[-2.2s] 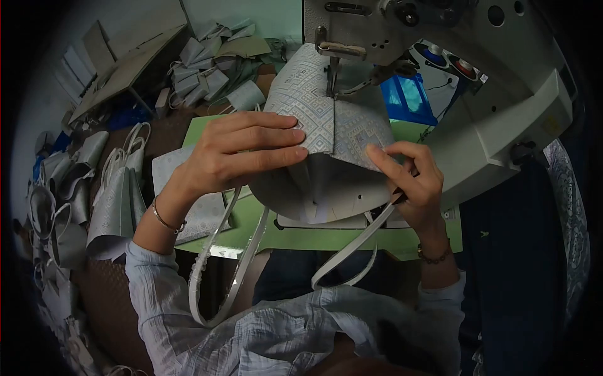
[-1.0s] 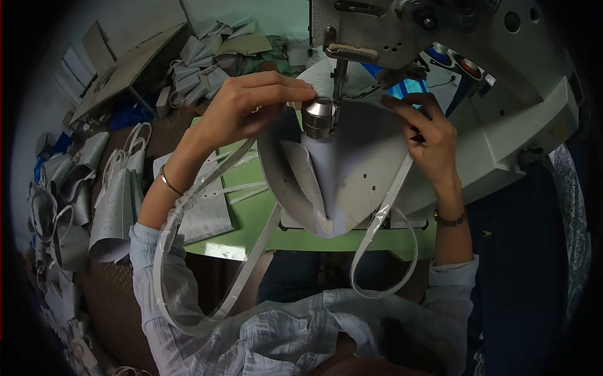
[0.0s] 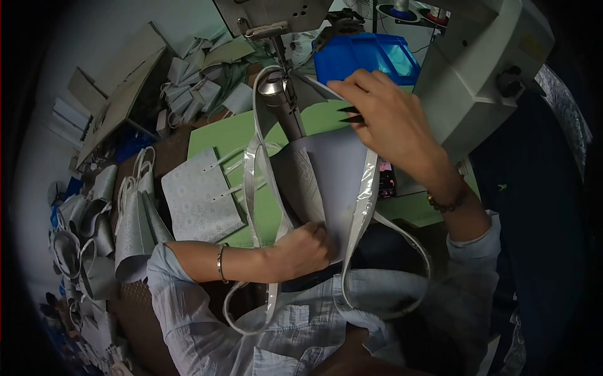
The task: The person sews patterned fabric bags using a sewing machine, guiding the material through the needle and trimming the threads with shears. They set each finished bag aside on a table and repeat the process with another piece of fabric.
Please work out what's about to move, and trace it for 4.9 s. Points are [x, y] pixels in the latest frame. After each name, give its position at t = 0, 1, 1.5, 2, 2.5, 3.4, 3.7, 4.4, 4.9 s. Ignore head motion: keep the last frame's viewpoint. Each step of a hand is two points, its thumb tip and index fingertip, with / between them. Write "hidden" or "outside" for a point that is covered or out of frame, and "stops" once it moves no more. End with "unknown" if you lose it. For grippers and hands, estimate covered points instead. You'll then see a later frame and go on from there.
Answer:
patterned fabric bag with white handles: [325, 174] [294, 150] [296, 151] [300, 155] [298, 147] [300, 132] [297, 127] [293, 110] [290, 100]
small black thread shears: [352, 115] [387, 86] [378, 72] [382, 69] [366, 246] [361, 243] [362, 236] [365, 209] [368, 184]
left hand: [315, 254]/[311, 248] [265, 109]/[247, 99] [264, 80]/[256, 82] [269, 75]/[258, 80] [274, 65]/[258, 76] [291, 231]/[298, 221] [287, 223]/[289, 225] [282, 194]/[286, 194] [277, 171]/[287, 163]
right hand: [355, 109]/[337, 85] [346, 88]/[368, 100] [345, 75]/[369, 89] [351, 72]/[363, 83] [338, 251]/[339, 226] [345, 225]/[343, 220] [345, 215]/[344, 211] [348, 189]/[343, 181] [355, 165]/[343, 154]

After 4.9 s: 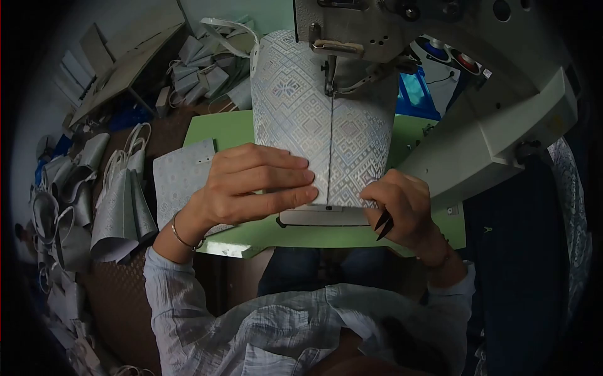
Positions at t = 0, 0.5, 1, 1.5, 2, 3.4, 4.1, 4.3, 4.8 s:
patterned fabric bag with white handles: [325, 122] [323, 108] [316, 106] [314, 103] [326, 106] [301, 123] [378, 97] stops
patterned fabric bag with white handles: [183, 179] [183, 179] [183, 179] [183, 179] [183, 179] [190, 195] [163, 260] [231, 274] [312, 251]
small black thread shears: [383, 224] [386, 198] [386, 170] [385, 145] [382, 124] [375, 132] [368, 186] [316, 208] [395, 136]
left hand: [298, 197]/[312, 193] [288, 176]/[303, 169] [283, 145]/[301, 140] [285, 119]/[300, 114] [287, 102]/[305, 99] [166, 230]/[151, 238] [151, 179]/[150, 179] [266, 190]/[242, 190] [305, 136]/[297, 141]
right hand: [371, 201]/[368, 192] [367, 183]/[370, 168] [375, 152]/[369, 139] [374, 136]/[367, 117] [378, 111]/[367, 95] [360, 124]/[355, 102] [327, 181]/[326, 155] [273, 218]/[272, 169] [359, 125]/[366, 151]

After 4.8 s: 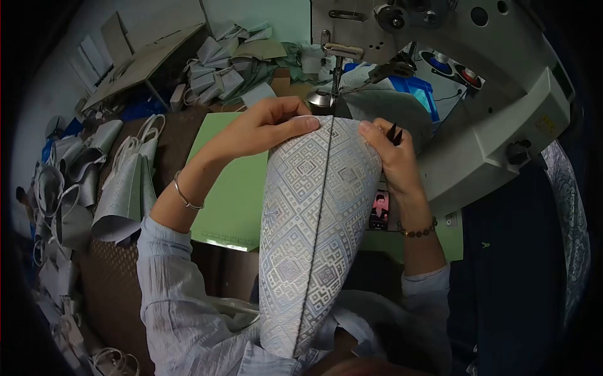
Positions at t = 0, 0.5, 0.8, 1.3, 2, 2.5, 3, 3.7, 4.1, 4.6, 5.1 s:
patterned fabric bag with white handles: [384, 108] [384, 108] [384, 108] [384, 108] [384, 108] [386, 139] [288, 86] hidden hidden hidden hidden
patterned fabric bag with white handles: [313, 226] [320, 207] [318, 205] [316, 204] [315, 200] [311, 195] [311, 195] [314, 184] [336, 182] [315, 179] [318, 179]
small black thread shears: [394, 135] [391, 119] [390, 116] [391, 115] [386, 112] [372, 100] [385, 136] hidden hidden [338, 273] [352, 289]
left hand: [315, 129]/[307, 134] [321, 96]/[316, 94] [321, 94]/[315, 92] [320, 94]/[315, 92] [317, 88]/[320, 86] [341, 85]/[343, 81] [282, 40]/[280, 39] [260, 321]/[315, 257] [291, 268]/[314, 261] [275, 274]/[291, 261] [277, 283]/[285, 287]
right hand: [363, 124]/[368, 147] [360, 110]/[360, 123] [360, 109]/[361, 118] [360, 108]/[362, 118] [361, 106]/[365, 110] [368, 104]/[365, 87] [373, 133]/[378, 119] [344, 195]/[334, 193] [388, 160]/[381, 156] [312, 263]/[334, 253] [330, 276]/[338, 271]

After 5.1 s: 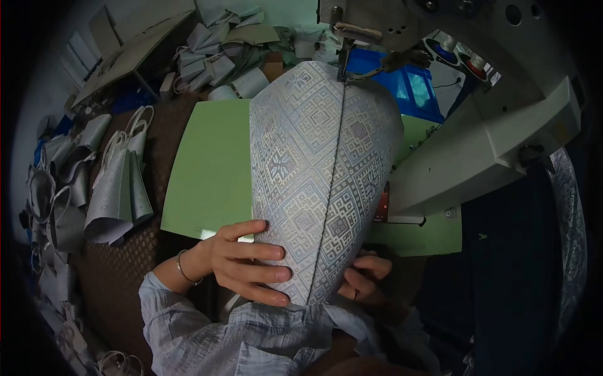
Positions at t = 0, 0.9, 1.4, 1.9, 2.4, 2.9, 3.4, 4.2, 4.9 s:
patterned fabric bag with white handles: [320, 179] [324, 161] [329, 139] [334, 126] [334, 124] [332, 120] [329, 123] [332, 128] [327, 178]
small black thread shears: [356, 293] [376, 283] [391, 264] [398, 240] [404, 214] [410, 191] [415, 168] [412, 139] [398, 190]
left hand: [277, 293]/[287, 301] [276, 257]/[288, 262] [282, 229]/[297, 229] [280, 197]/[303, 196] [282, 168]/[308, 165] [286, 141]/[309, 134] [283, 112]/[313, 107] [279, 83]/[318, 77] [307, 245]/[305, 234]
right hand: [332, 278]/[342, 277] [354, 254]/[357, 255] [379, 224]/[371, 229] [385, 204]/[373, 200] [395, 183]/[379, 174] [398, 161]/[384, 148] [406, 142]/[387, 123] [402, 128]/[387, 102] [391, 187]/[394, 140]

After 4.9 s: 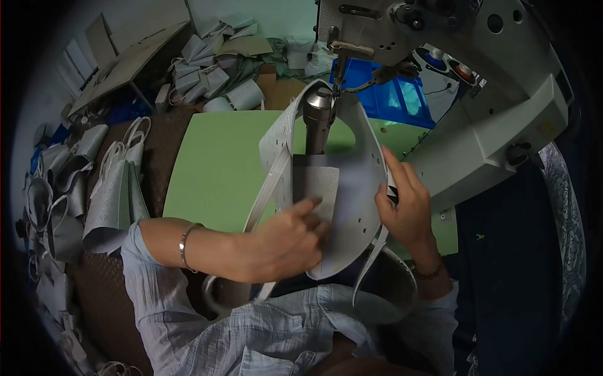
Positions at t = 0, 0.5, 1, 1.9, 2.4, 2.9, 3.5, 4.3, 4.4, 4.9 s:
patterned fabric bag with white handles: [325, 183] [331, 183] [329, 182] [321, 173] [321, 175] [328, 170] [332, 154] [332, 139] [331, 137] [335, 124]
small black thread shears: [392, 194] [376, 294] [440, 154] [419, 110] [426, 124] [353, 277] [365, 272] [376, 255] [376, 253] [381, 233]
left hand: [308, 249]/[305, 238] [299, 276]/[301, 269] [308, 140]/[304, 111] [313, 91]/[304, 85] [319, 85]/[311, 86] [326, 78]/[314, 80] [299, 262]/[321, 204] [298, 228]/[307, 230] [298, 224]/[307, 226] [298, 204]/[314, 201]
right hand: [385, 191]/[387, 147] [356, 296]/[355, 273] [404, 143]/[412, 147] [390, 103]/[406, 123] [397, 111]/[410, 105] [343, 255]/[344, 256] [353, 251]/[354, 247] [360, 231]/[361, 224] [363, 229]/[363, 222] [366, 212]/[366, 200]

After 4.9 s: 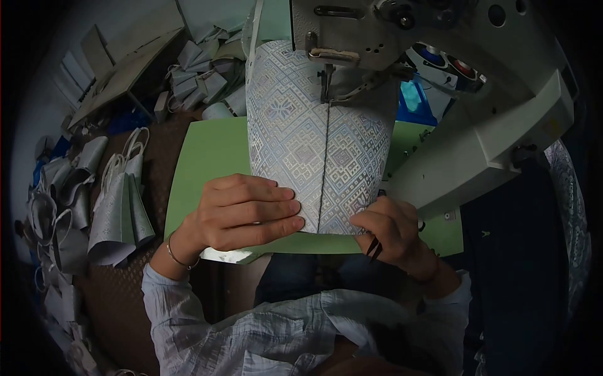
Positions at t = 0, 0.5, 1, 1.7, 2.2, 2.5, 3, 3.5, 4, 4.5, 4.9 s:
patterned fabric bag with white handles: [320, 136] [320, 125] [320, 114] [319, 108] [319, 105] [316, 109] [317, 109] [314, 113] [306, 119] [298, 136] [300, 137]
small black thread shears: [374, 249] [376, 228] [380, 200] [381, 160] [380, 134] [379, 123] [375, 121] [376, 138] [376, 138] [349, 174] [354, 215]
left hand: [285, 223]/[300, 221] [288, 196]/[302, 193] [286, 178]/[303, 169] [287, 141]/[298, 135] [284, 113]/[301, 111] [284, 106]/[301, 100] [284, 105]/[304, 93] [285, 108]/[303, 90] [288, 109]/[303, 90] [243, 146]/[221, 120] [122, 227]/[121, 235]
right hand: [358, 226]/[356, 216] [361, 204]/[359, 192] [356, 187]/[363, 171] [363, 152]/[364, 135] [367, 129]/[363, 114] [367, 120]/[361, 103] [362, 120]/[357, 97] [362, 133]/[359, 107] [363, 130]/[359, 108] [345, 165]/[333, 148] [349, 212]/[342, 207]

